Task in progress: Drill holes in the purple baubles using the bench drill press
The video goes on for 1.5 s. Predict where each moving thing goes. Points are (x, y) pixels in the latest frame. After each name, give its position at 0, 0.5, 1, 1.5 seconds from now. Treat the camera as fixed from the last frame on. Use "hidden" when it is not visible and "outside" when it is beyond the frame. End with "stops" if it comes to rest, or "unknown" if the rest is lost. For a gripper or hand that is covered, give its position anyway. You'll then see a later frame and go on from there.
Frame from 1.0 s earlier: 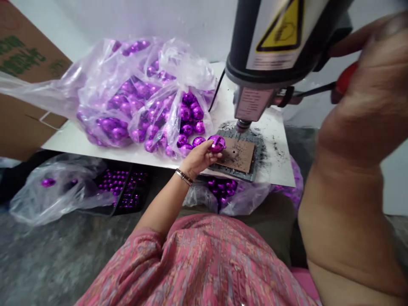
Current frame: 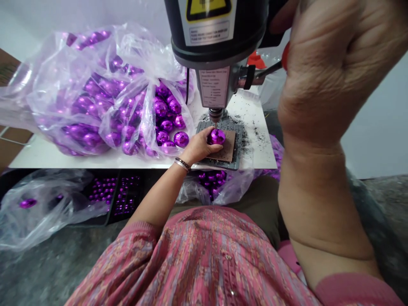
drill press feed lever with red knob: (273, 68) (267, 77) (261, 87) (258, 97)

